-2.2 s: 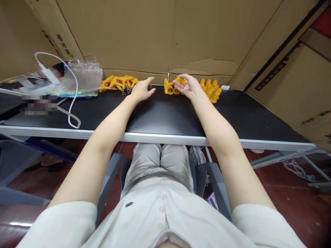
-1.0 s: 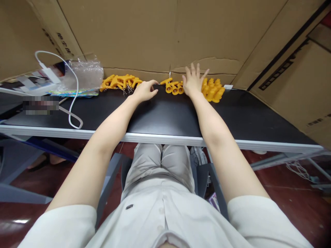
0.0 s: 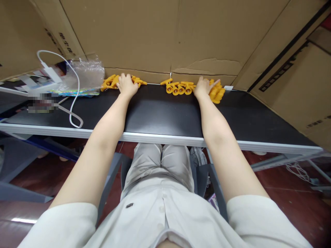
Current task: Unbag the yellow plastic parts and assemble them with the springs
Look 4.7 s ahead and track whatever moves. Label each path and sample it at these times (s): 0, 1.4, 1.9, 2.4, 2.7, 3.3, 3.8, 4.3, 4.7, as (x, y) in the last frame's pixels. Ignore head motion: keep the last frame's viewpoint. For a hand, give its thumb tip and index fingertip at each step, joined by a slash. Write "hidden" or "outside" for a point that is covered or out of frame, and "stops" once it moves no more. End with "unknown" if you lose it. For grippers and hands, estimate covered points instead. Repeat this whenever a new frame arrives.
yellow T-handle corkscrew: (126, 81) (125, 69) (135, 74) (149, 83) (151, 82) (159, 84) stops
yellow plastic sleeve: (200, 87) (169, 94) (175, 95) (172, 92) (171, 90) (174, 87) (172, 85) stops
left hand: (138, 84)/(135, 78) (130, 73)/(124, 70) (142, 73)/(140, 73) (143, 68)/(143, 71) (147, 69)/(147, 69) (156, 89)/(161, 78) (156, 89)/(158, 84) (157, 89)/(158, 83) (156, 88)/(160, 82)
right hand: (200, 87)/(199, 81) (168, 97)/(166, 91) (172, 100)/(171, 93) (174, 97)/(170, 93) (170, 95)/(168, 92) (173, 93)/(170, 85) (172, 81)/(178, 85) (174, 85)/(177, 86) (175, 70)/(175, 88)

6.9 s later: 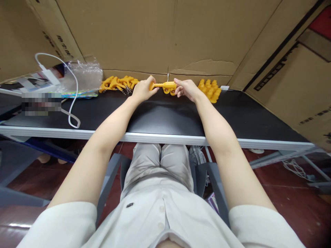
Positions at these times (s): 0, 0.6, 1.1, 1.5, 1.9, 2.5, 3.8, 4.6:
yellow T-handle corkscrew: (156, 85) (156, 87) (156, 86) (156, 85) (157, 85) (157, 85) (189, 80) (189, 83)
yellow plastic sleeve: (170, 85) (170, 87) (170, 87) (171, 85) (171, 85) (172, 85) (195, 83) (193, 86)
left hand: (156, 90)/(155, 83) (155, 91)/(154, 86) (156, 92)/(156, 84) (156, 91)/(157, 83) (157, 91)/(157, 83) (157, 91)/(158, 82) (157, 94)/(159, 88) (157, 94)/(159, 89)
right hand: (168, 75)/(173, 85) (166, 91)/(165, 85) (166, 92)/(167, 90) (162, 89)/(169, 85) (162, 82)/(173, 82) (172, 75)/(175, 81) (191, 85)/(191, 81) (189, 89)/(190, 82)

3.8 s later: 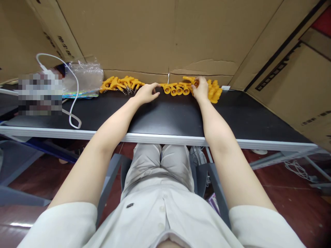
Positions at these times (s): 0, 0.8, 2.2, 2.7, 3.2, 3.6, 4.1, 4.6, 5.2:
yellow plastic sleeve: hidden hidden hidden hidden hidden hidden (190, 96) (177, 95) (177, 95)
left hand: (157, 94)/(160, 88) (157, 95)/(160, 89) (157, 94)/(160, 92) (157, 95)/(160, 94) (157, 95)/(160, 94) (137, 87)/(141, 86) (136, 94)/(136, 90) (136, 94)/(134, 87) (137, 92)/(130, 87)
right hand: (192, 85)/(191, 81) (189, 89)/(191, 82) (195, 82)/(199, 85) (191, 90)/(195, 89) (192, 91)/(195, 90) unknown

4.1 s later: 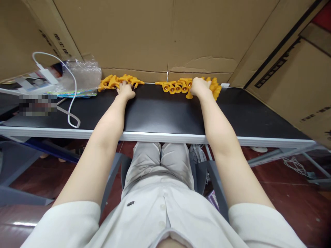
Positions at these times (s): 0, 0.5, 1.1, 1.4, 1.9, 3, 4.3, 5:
yellow T-handle corkscrew: hidden hidden (123, 84) (122, 83) (121, 82) (120, 69) (157, 80) (157, 87)
yellow plastic sleeve: (190, 94) (177, 94) (176, 93) (176, 93) (176, 93) (176, 94) (168, 88) (170, 87)
left hand: (135, 92)/(135, 89) (135, 92)/(132, 86) (136, 91)/(129, 85) unknown
right hand: (189, 89)/(191, 86) (176, 97)/(177, 91) (175, 97)/(176, 92) (175, 97)/(176, 91) (175, 97)/(176, 91) (175, 97)/(175, 92) (166, 93)/(166, 90) (167, 92)/(166, 87)

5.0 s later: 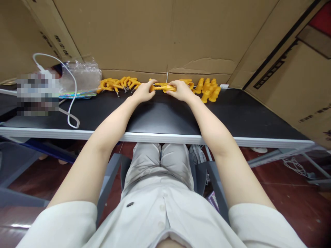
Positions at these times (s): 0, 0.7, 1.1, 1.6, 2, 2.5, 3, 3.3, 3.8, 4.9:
right hand: (167, 93)/(165, 88) (167, 90)/(173, 83) (163, 80)/(173, 86) (162, 77)/(172, 87) (170, 65)/(174, 86) (163, 83)/(169, 84) (164, 82)/(168, 85) (164, 81)/(169, 85) (163, 80)/(169, 86) (163, 77)/(170, 86)

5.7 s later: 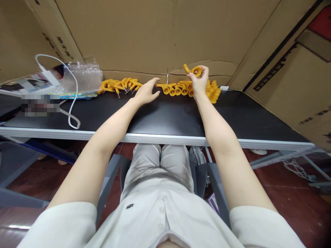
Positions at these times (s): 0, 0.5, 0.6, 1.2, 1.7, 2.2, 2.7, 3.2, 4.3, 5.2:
yellow T-handle corkscrew: (188, 70) (183, 81) (183, 81) (180, 81) (181, 80) (176, 82) stops
yellow plastic sleeve: (197, 71) (185, 87) stops
yellow T-handle corkscrew: hidden hidden hidden hidden hidden hidden hidden (111, 84) (124, 63) hidden
yellow plastic sleeve: hidden hidden hidden (205, 99) (205, 99) (203, 99) (187, 99) (171, 97) (170, 97) (169, 94)
left hand: (158, 93)/(160, 81) (158, 95)/(162, 84) (159, 96)/(162, 85) (158, 96)/(162, 87) (158, 96)/(162, 87) (159, 96)/(162, 89) (159, 97)/(161, 98) (127, 79)/(121, 85) (134, 68)/(129, 65) unknown
right hand: (186, 73)/(190, 63) (179, 91)/(178, 85) (178, 91)/(178, 85) (179, 91)/(179, 80) (181, 90)/(182, 82) (196, 87)/(201, 82) (170, 97)/(176, 93) (167, 103)/(169, 99) (167, 103)/(168, 99) (168, 100)/(167, 96)

